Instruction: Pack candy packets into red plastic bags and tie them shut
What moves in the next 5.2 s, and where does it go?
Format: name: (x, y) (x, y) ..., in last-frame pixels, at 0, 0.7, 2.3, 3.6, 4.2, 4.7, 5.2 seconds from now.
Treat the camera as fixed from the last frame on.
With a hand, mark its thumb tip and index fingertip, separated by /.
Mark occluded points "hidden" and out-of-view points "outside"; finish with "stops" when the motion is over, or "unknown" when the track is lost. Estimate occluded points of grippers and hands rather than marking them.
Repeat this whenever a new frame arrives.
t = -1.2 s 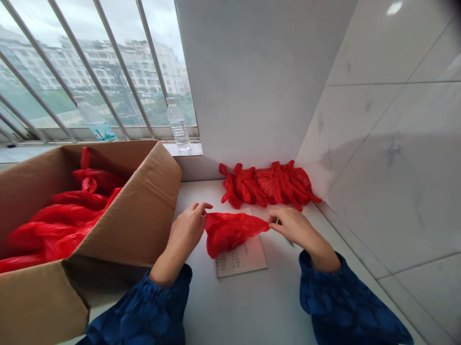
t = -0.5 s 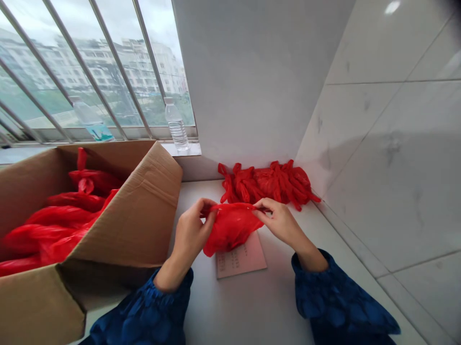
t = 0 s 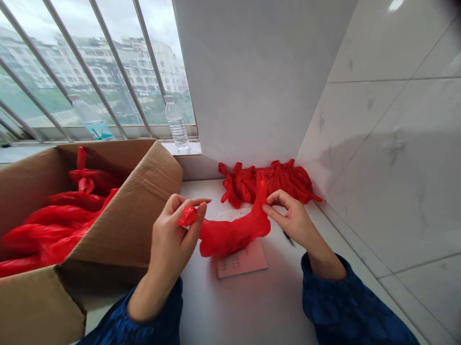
red plastic bag of candy: (234, 234) (229, 240) (244, 250) (253, 250) (249, 244) (249, 248) (249, 248)
left hand: (205, 209)/(210, 204) (200, 242)/(227, 232) (201, 256)/(229, 257) (233, 231)/(223, 244) (226, 242)/(230, 255) (232, 260)/(234, 267) (231, 250)/(229, 261)
right hand: (263, 206)/(266, 206) (233, 246)/(232, 255) (245, 244)/(240, 234) (235, 252)/(233, 247) (255, 242)/(248, 245) unknown

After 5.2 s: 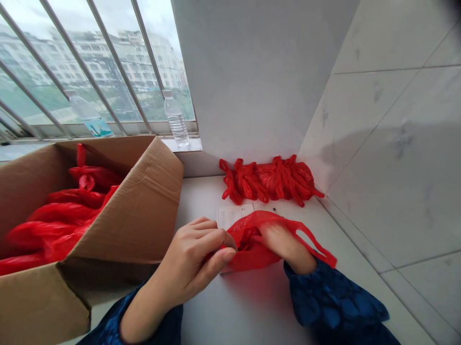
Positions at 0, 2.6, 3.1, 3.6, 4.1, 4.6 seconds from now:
left hand: (234, 247)/(232, 258) (233, 279)/(242, 258) (234, 274)/(241, 259) (227, 261)/(234, 252) (237, 233)/(234, 240) (239, 232)/(231, 250)

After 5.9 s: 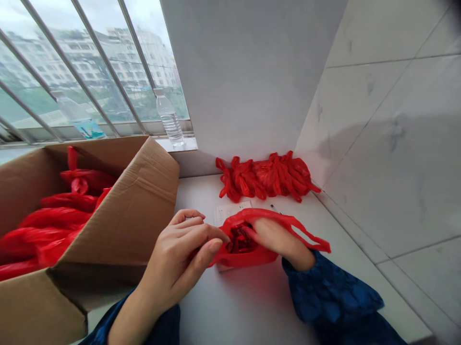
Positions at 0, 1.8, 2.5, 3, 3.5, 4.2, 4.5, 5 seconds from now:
red plastic bag of candy: (249, 241) (250, 241) (250, 238) (253, 237) (257, 237) (252, 237) (251, 233) (244, 233)
left hand: (217, 239)/(226, 248) (230, 251)/(236, 260) (229, 257)/(233, 259) (212, 242)/(203, 212) (201, 217)/(194, 224) (256, 194)/(257, 197) (244, 198)/(234, 192) (232, 199)/(234, 194)
right hand: (244, 223)/(237, 227) (254, 221)/(244, 221) (264, 214)/(260, 209) (317, 226)/(322, 235) (311, 217)/(322, 224) (238, 207)/(240, 174) (254, 181)/(240, 180) (248, 206)/(241, 208)

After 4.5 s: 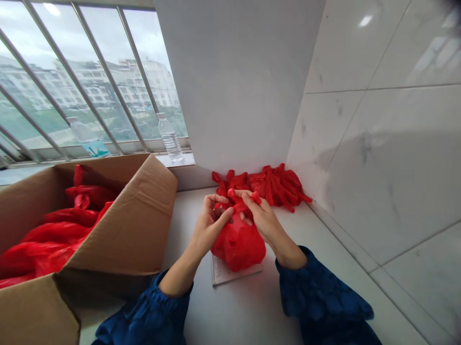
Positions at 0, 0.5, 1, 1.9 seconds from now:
red plastic bag of candy: (239, 241) (235, 242) (230, 240) (236, 230)
left hand: (233, 208)/(225, 203) (224, 210)/(226, 206) (215, 206)/(211, 206) (231, 217)/(225, 206)
right hand: (242, 193)/(231, 192) (238, 217)/(231, 218) (259, 225)/(268, 233) (246, 223)/(244, 214)

